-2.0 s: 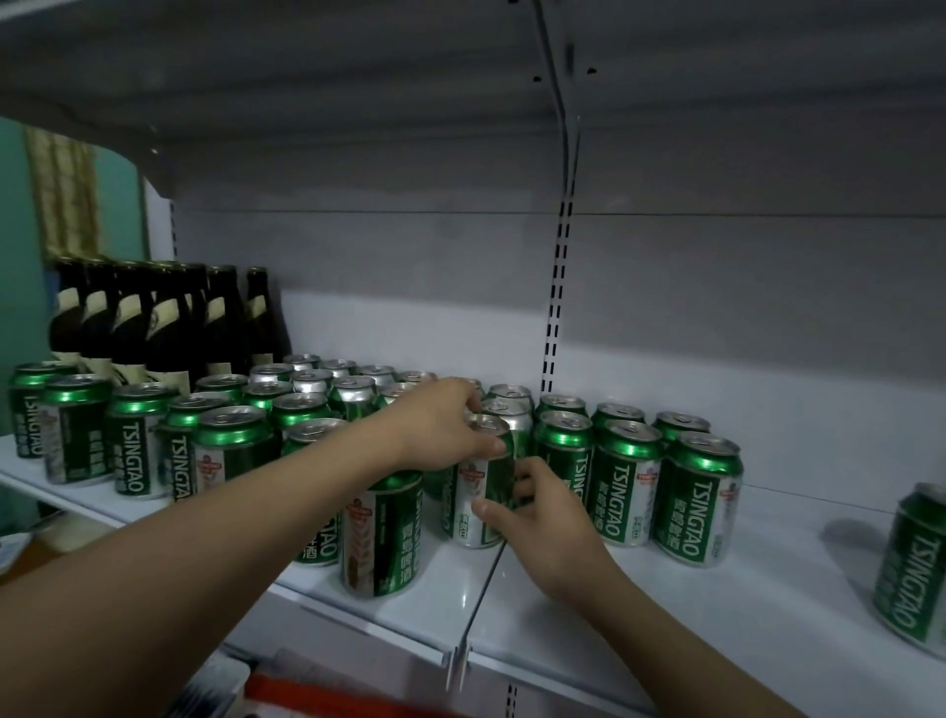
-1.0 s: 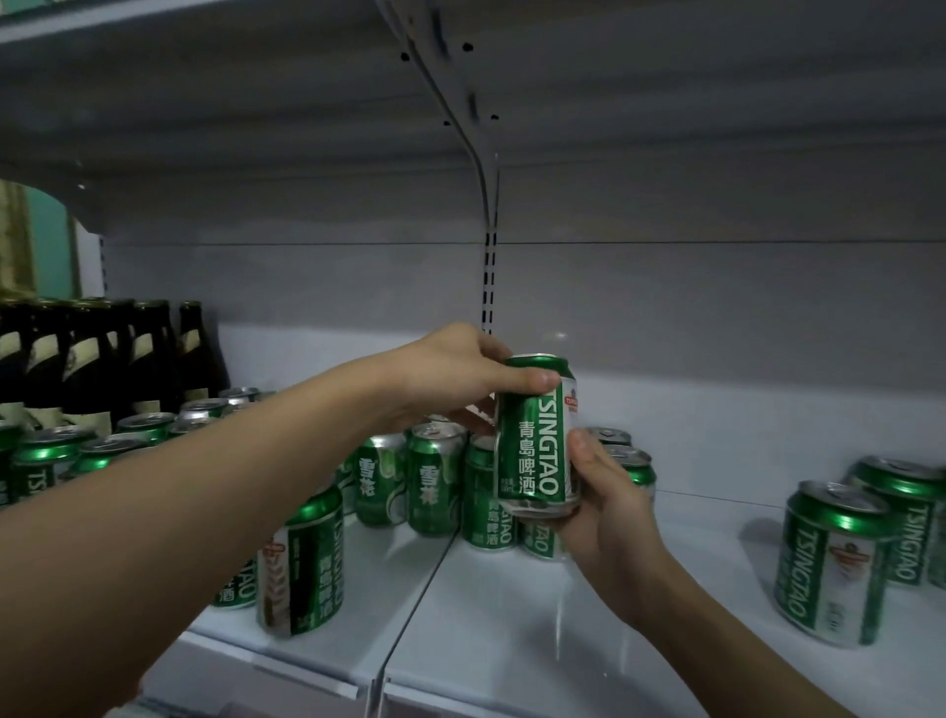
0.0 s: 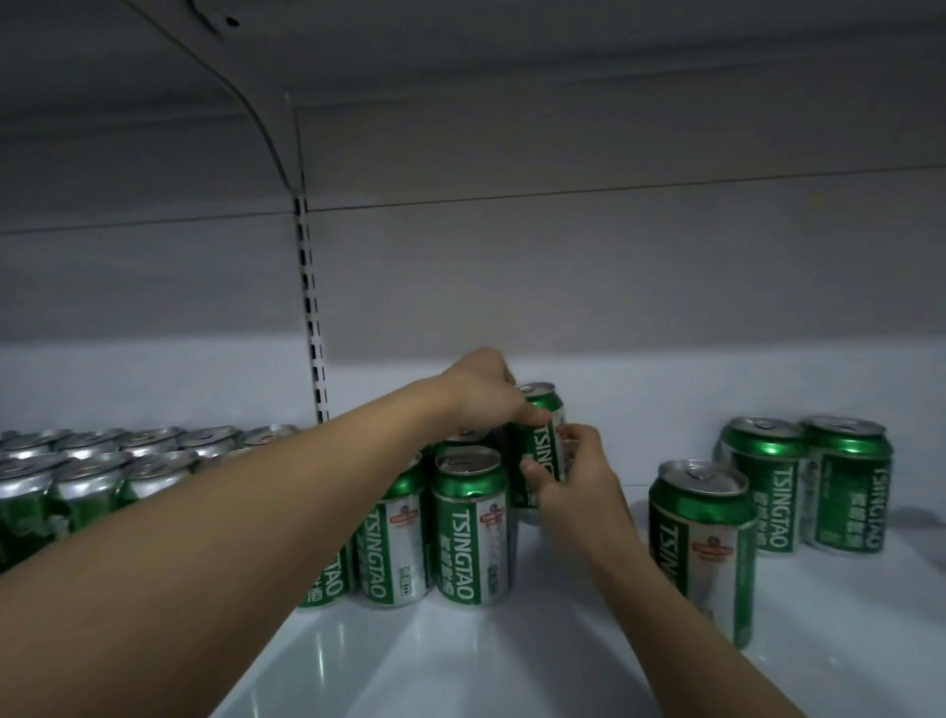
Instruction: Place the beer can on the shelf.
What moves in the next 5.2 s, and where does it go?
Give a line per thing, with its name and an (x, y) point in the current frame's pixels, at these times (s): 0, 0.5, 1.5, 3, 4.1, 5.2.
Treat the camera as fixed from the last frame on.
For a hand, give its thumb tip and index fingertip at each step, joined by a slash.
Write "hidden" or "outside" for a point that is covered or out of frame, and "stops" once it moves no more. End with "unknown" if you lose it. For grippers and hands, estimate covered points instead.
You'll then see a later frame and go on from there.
green Tsingtao beer can: (537, 444) (540, 480) stops
green Tsingtao beer can: (702, 551) (702, 551) (702, 551) (637, 474) (609, 481) (611, 482)
green Tsingtao beer can: (764, 483) (764, 483) (764, 483) (764, 483) (764, 483) (784, 488)
left hand: (551, 415)/(522, 415) (553, 446)/(521, 427) (644, 414)/(654, 419) (683, 501)/(597, 420) (617, 505)/(620, 491) (797, 536)/(741, 458)
right hand: (526, 459)/(550, 431) (525, 503)/(545, 477) (753, 374)/(718, 380) (664, 484)/(644, 444) (647, 527)/(637, 494) (734, 449)/(763, 424)

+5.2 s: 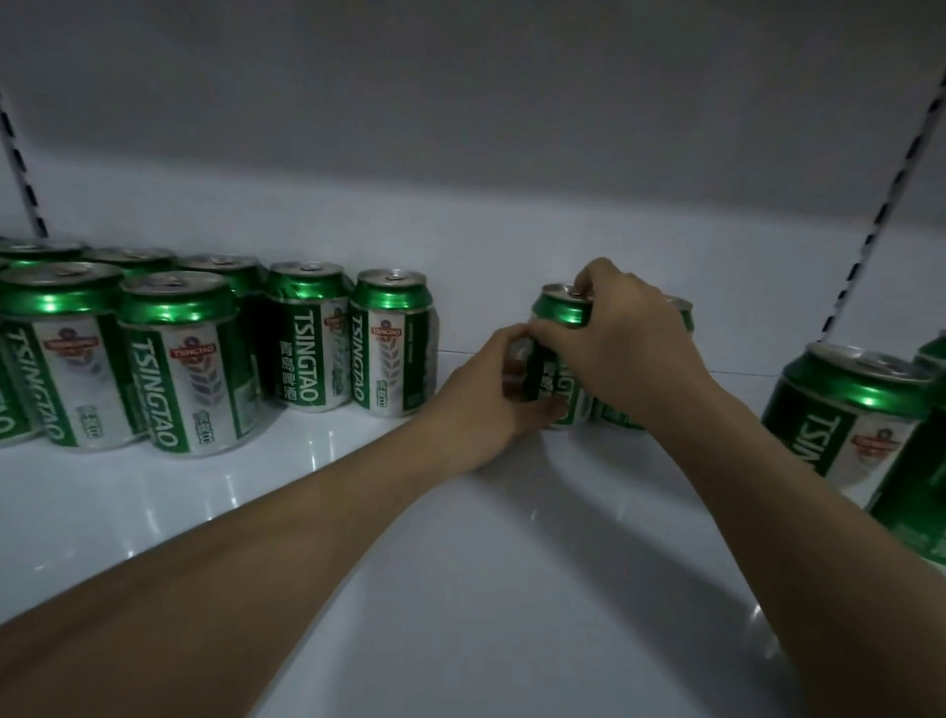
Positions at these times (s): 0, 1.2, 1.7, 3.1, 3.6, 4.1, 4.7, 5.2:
green Tsingtao beer can: (562, 355) (466, 270) (485, 252) (382, 333) (273, 375) (286, 384) stops
green Tsingtao beer can: (673, 329) (673, 329) (673, 329) (673, 329) (673, 329) (673, 329) (673, 329) (661, 356)
left hand: (569, 407)/(546, 328) (470, 273)/(483, 267) (487, 248)/(483, 215) (411, 380)/(409, 185) (287, 405)/(320, 259) (333, 311)/(371, 192) (596, 326)/(581, 280) (607, 405)/(627, 361)
right hand: (534, 314)/(575, 292) (568, 255)/(537, 261) (540, 236)/(516, 223) (374, 339)/(401, 297) (248, 380)/(304, 325) (368, 280)/(369, 298) (644, 261)/(625, 235) (614, 322)/(668, 278)

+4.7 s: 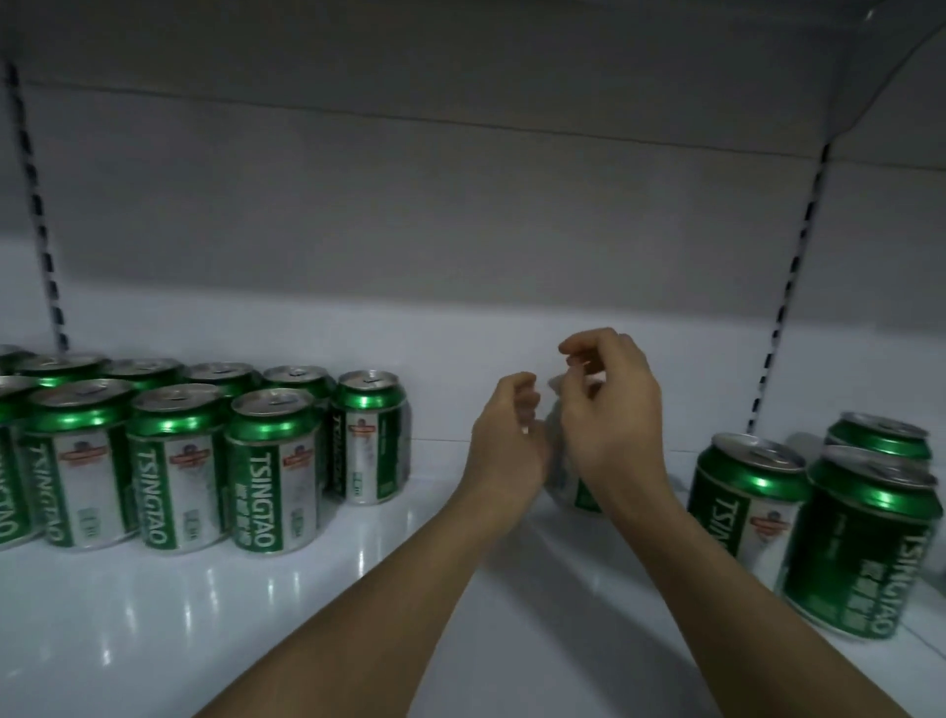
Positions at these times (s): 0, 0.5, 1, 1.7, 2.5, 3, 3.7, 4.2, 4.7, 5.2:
green Tsingtao beer can: (579, 477) (585, 455) (543, 434) (463, 359) (469, 428) (356, 492) (353, 503) stops
green Tsingtao beer can: (746, 503) (746, 503) (746, 503) (746, 503) (746, 503) (746, 503) (746, 503) (746, 503) (761, 537) (677, 465)
left hand: (549, 418)/(536, 377) (565, 488)/(581, 446) (588, 457)/(543, 393) (494, 369)/(473, 330) (485, 375)/(463, 314) (395, 456)/(395, 377) (441, 402)/(440, 355) (594, 442)/(592, 403) (768, 535)/(704, 460) (684, 485)/(651, 392)
right hand: (581, 366)/(563, 346) (566, 413)/(610, 373) (541, 368)/(594, 335) (535, 355)/(515, 348) (445, 427)/(457, 396) (347, 507)/(382, 452) (447, 411)/(429, 428) (666, 323)/(655, 330) (742, 492)/(716, 418) (654, 404)/(670, 354)

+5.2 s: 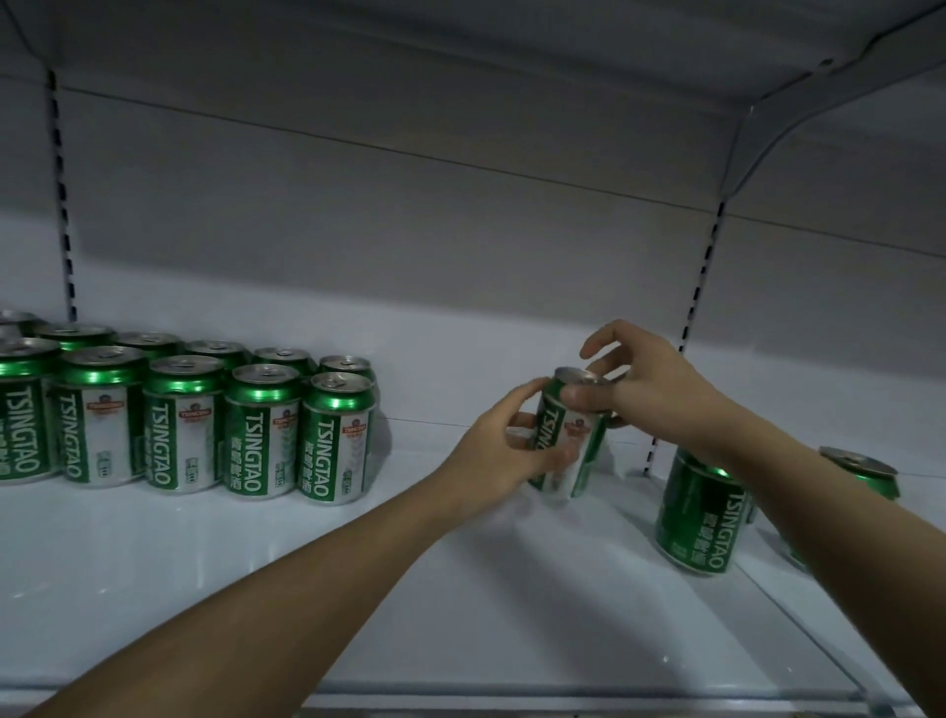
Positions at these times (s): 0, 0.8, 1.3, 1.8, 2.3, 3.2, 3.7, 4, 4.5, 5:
green Tsingtao beer can: (569, 432) (420, 356) (426, 360) (398, 403) (399, 414) (380, 395) stops
green Tsingtao beer can: (704, 511) (704, 511) (704, 511) (704, 511) (704, 511) (704, 511) (704, 511) (704, 511) (694, 496) (560, 411)
left hand: (577, 450)/(561, 381) (460, 373)/(395, 317) (437, 369)/(420, 290) (414, 364)/(396, 334) (391, 377)/(401, 362) (460, 400)/(465, 402) (468, 397)/(488, 389) (655, 476)/(622, 434) (675, 498)/(670, 458) (561, 441)/(548, 368)
right hand: (560, 389)/(576, 354) (465, 376)/(449, 359) (447, 399)/(441, 371) (420, 430)/(413, 410) (401, 441)/(417, 409) (461, 424)/(448, 420) (533, 373)/(518, 377) (723, 385)/(717, 370) (700, 488)/(719, 438) (582, 392)/(600, 370)

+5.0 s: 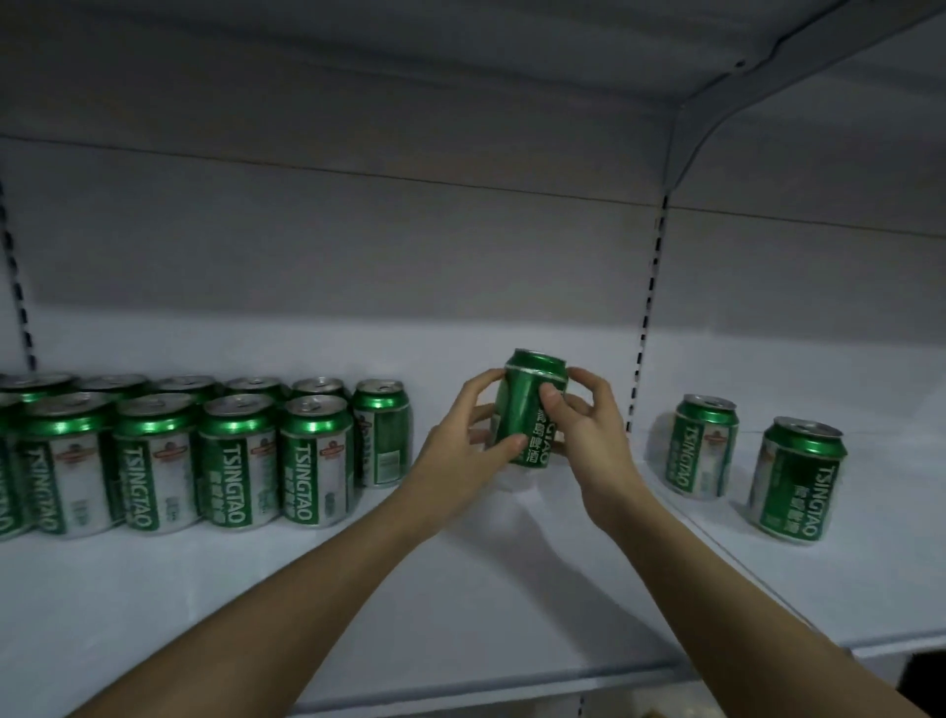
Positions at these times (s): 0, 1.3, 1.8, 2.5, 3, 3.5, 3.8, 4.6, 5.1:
green Tsingtao beer can: (529, 409) (451, 415) (447, 397) (427, 434) (394, 443) (386, 449) (381, 455) stops
green Tsingtao beer can: (795, 478) (795, 478) (795, 478) (795, 478) (795, 478) (795, 478) (795, 478) (795, 478) (773, 472)
left hand: (531, 437)/(513, 369) (462, 424)/(432, 369) (447, 410)/(408, 338) (422, 415)/(407, 402) (417, 426)/(391, 401) (416, 419)/(398, 398) (452, 436)/(461, 417) (698, 478)/(696, 451) (755, 511)/(756, 448)
right hand: (547, 388)/(563, 365) (477, 405)/(450, 408) (461, 402)/(436, 388) (435, 462)/(410, 460) (404, 504)/(398, 450) (418, 472)/(406, 466) (451, 460)/(437, 471) (785, 391)/(777, 388) (803, 475)/(814, 442)

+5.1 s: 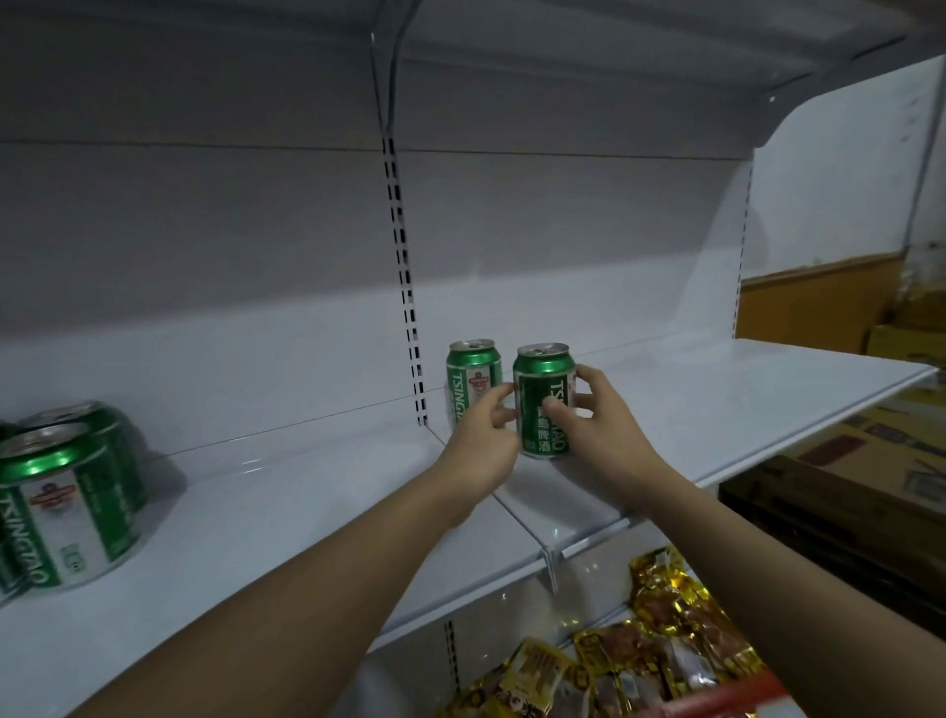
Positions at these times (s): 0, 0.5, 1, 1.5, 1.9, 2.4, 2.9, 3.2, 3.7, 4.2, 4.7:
green Tsingtao beer can: (545, 400) (480, 378) (188, 416) outside outside outside outside outside outside hidden hidden
left hand: (514, 443)/(515, 382) (460, 361)/(445, 340) (107, 391)/(156, 363) outside outside outside outside outside outside outside (396, 415)/(388, 408)
right hand: (549, 398)/(561, 364) (490, 368)/(491, 342) (218, 311)/(220, 329) outside outside outside outside outside outside outside/(11, 488) (423, 384)/(420, 402)

